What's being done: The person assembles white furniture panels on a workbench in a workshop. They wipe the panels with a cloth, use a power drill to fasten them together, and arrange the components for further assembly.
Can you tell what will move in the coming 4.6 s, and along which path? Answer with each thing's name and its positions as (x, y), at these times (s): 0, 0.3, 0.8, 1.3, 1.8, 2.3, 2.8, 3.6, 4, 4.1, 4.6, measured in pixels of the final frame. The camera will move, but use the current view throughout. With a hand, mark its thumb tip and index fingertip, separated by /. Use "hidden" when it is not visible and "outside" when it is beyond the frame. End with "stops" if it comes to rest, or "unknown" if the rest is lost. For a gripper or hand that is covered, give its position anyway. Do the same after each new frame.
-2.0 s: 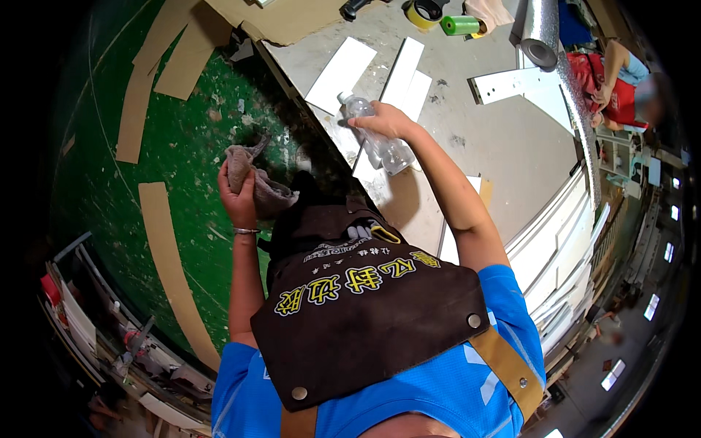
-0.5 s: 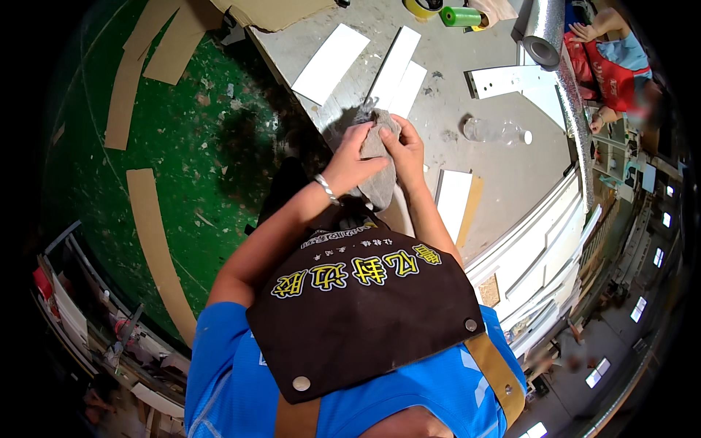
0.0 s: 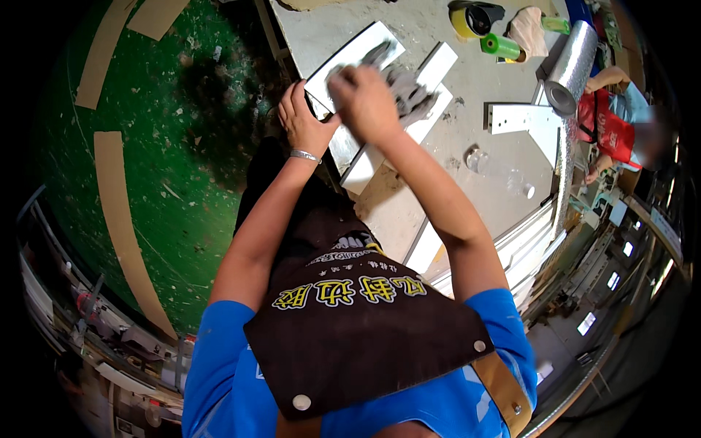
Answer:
gray cloth rag: (396, 94) (387, 100) (385, 118) (386, 116) (389, 118) (382, 98) (388, 82) (430, 120) (408, 131) (376, 159) (365, 189)
small white rectangular panel: (353, 60) (355, 58) (355, 59) (357, 59) (352, 61) (345, 71) (355, 64) (365, 50) stops
long narrow white strip with holes: (403, 109) (403, 109) (403, 109) (403, 109) (403, 109) (403, 109) (403, 109) (388, 112) (393, 106) (395, 106) (379, 100)
left hand: (340, 109)/(304, 80) (339, 110)/(305, 81) (336, 108)/(306, 80) (335, 106)/(307, 77) (339, 110)/(308, 79) (337, 111)/(305, 81) (334, 103)/(302, 74) (340, 163)/(344, 129) (339, 162)/(343, 127) (339, 163)/(343, 127) (309, 136)/(330, 130)
right hand: (346, 89)/(340, 78) (338, 98)/(332, 86) (338, 111)/(325, 96) (332, 106)/(320, 94) (357, 89)/(346, 79) (374, 48)/(373, 42) (416, 42)/(415, 35) (403, 107)/(402, 100) (377, 117)/(381, 116) (346, 158)/(350, 156) (388, 183)/(389, 169)

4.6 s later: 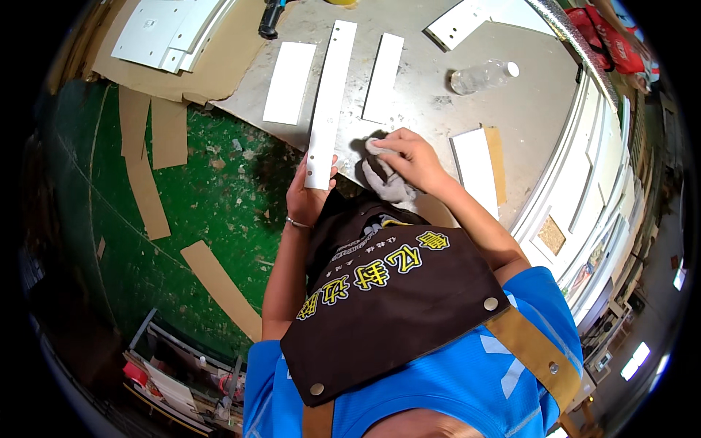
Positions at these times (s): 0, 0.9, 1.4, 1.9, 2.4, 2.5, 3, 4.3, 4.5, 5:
gray cloth rag: (386, 175) (386, 201) (363, 144) (424, 159) (473, 254) (504, 262) (527, 193) (520, 176) (513, 176) (507, 181)
long narrow white strip with holes: (329, 104) (328, 83) stops
short narrow white strip: (382, 78) (382, 78) (368, 101) (386, 105) (374, 114) stops
medium white rectangular panel: (475, 173) (475, 173) (475, 173) (475, 173) (475, 173) (475, 173) (473, 170) (457, 154) stops
left hand: (305, 165)/(320, 150) (371, 131)/(363, 107) (346, 150)/(332, 132) (391, 150)/(395, 123) (427, 151)/(448, 144) (429, 151)/(450, 146) (411, 158)/(435, 147) (482, 200)/(499, 187) (476, 196)/(490, 179) (432, 248)/(444, 239)
right hand: (383, 159)/(375, 147) (390, 192)/(380, 178) (342, 137)/(338, 131) (466, 126)/(462, 117) (487, 240)/(486, 239) (515, 237)/(514, 234) (446, 196)/(477, 181) (479, 284)/(491, 282) (485, 289)/(495, 287) (548, 249)/(557, 246)

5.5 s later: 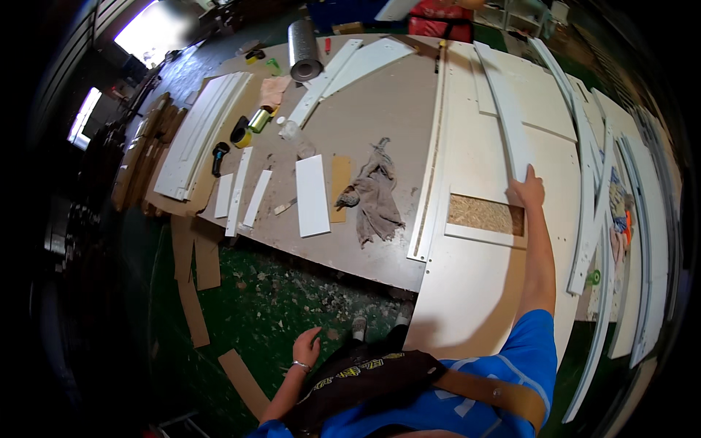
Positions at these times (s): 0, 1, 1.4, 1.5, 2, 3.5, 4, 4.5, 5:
long white plank with label: (507, 109) (334, 284) (248, 205) (224, 196) (193, 169) (206, 142) stops
white plank with drilled holes: (322, 84) (322, 84) (322, 84) (322, 84) (322, 84) (319, 100) (254, 165) (209, 141) (209, 134)
left hand: (318, 340)/(319, 329) (300, 321)/(305, 318) (229, 289)/(236, 287) (213, 280)/(220, 277) (180, 230)/(188, 232) (213, 190)/(216, 175) (224, 188)/(230, 192) (179, 182)/(182, 180) (184, 163)/(184, 164)
right hand: (510, 182)/(528, 166) (335, 303)/(343, 295) (241, 276)/(247, 264) (220, 261)/(225, 251) (191, 204)/(194, 205) (286, 149)/(305, 131) (221, 199)/(233, 196) (201, 192)/(205, 190) (240, 175)/(246, 172)

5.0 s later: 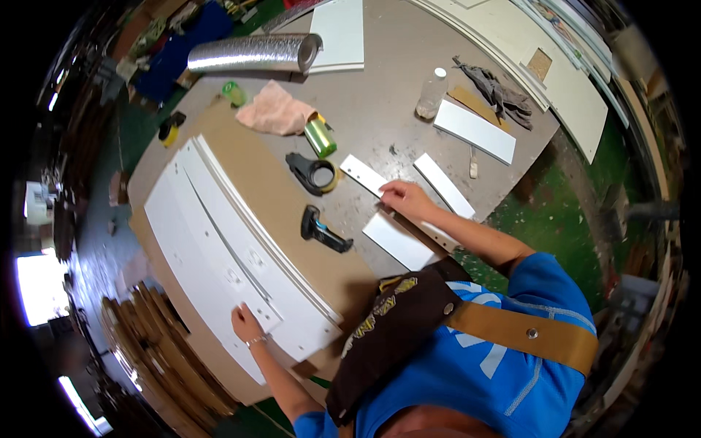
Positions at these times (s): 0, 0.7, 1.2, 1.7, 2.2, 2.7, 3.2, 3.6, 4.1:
wide white grooved panel: (336, 35) (340, 35) (363, 79) (372, 119) (343, 178) (184, 260) (187, 256) (185, 257) (188, 273)
left hand: (242, 306)/(240, 308) (278, 271)/(274, 264) (347, 204)/(343, 196) (350, 160)/(342, 172) (331, 236)/(329, 235) (204, 305)/(207, 305) (198, 295)/(196, 296) (216, 292)/(198, 289) (296, 327)/(281, 298)
right hand: (385, 198)/(381, 191) (343, 85)/(346, 77) (378, 146)/(380, 138) (396, 202)/(395, 191) (410, 208)/(404, 192) (358, 274)/(354, 262) (334, 261)/(330, 248) (277, 275)/(265, 239) (283, 291)/(266, 260)

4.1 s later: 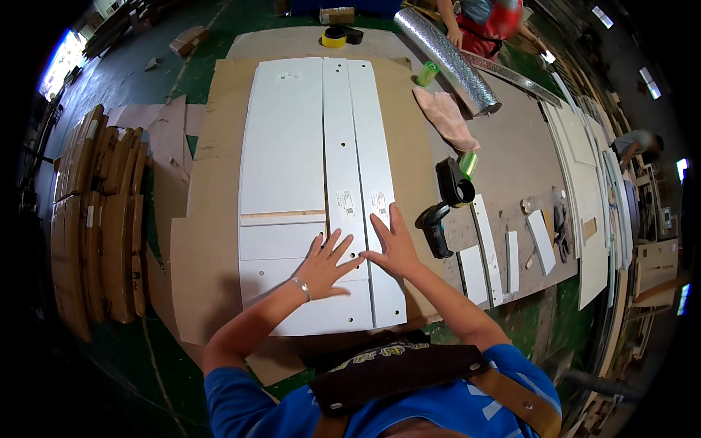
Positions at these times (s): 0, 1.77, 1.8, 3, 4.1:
medium white rectangular panel: (541, 242) (547, 249) (551, 252) (260, 293) (238, 258)
long white plank with label: (378, 194) (385, 210) stops
white plank with drilled holes: (343, 166) (347, 181) stops
left hand: (348, 294)/(360, 257) (453, 329)/(452, 313) (455, 327)/(455, 311) (248, 286)/(234, 270) (224, 268)/(213, 262)
right hand: (364, 252)/(376, 214) (542, 274)/(547, 263) (547, 276)/(547, 267) (480, 296)/(475, 289) (504, 288)/(503, 282)

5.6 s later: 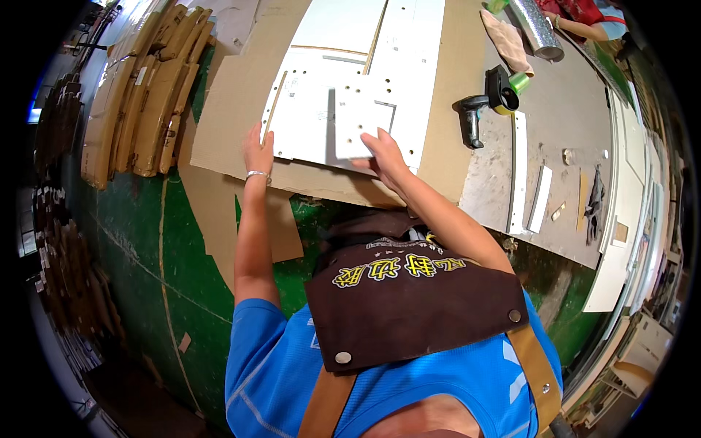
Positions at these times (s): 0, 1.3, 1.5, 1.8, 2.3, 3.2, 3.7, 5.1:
small white rectangular panel: (350, 123) (333, 95) stops
long narrow white strip with holes: (518, 173) (518, 173) (518, 173) (518, 173) (518, 173) (508, 159) (502, 173) (504, 148)
short narrow white strip: (540, 198) (492, 170) (401, 138) (351, 115) (350, 109) (336, 107) stops
medium white rectangular panel: (287, 114) (287, 111) (290, 108) (288, 108) (283, 96) (273, 101) (267, 105) (267, 105)
left hand: (271, 133)/(259, 121) (294, 133)/(274, 114) (279, 124)/(261, 110) (277, 115)/(265, 104) (268, 98)/(266, 92) (320, 75)/(309, 60) (309, 122)/(285, 100) (304, 188)/(317, 190)
right hand: (366, 133)/(364, 128) (485, 197)/(478, 191) (403, 162)/(396, 166) (358, 155)/(365, 144) (336, 148)/(337, 124) (500, 208)/(516, 207) (494, 225)/(510, 220) (451, 115)/(463, 112)

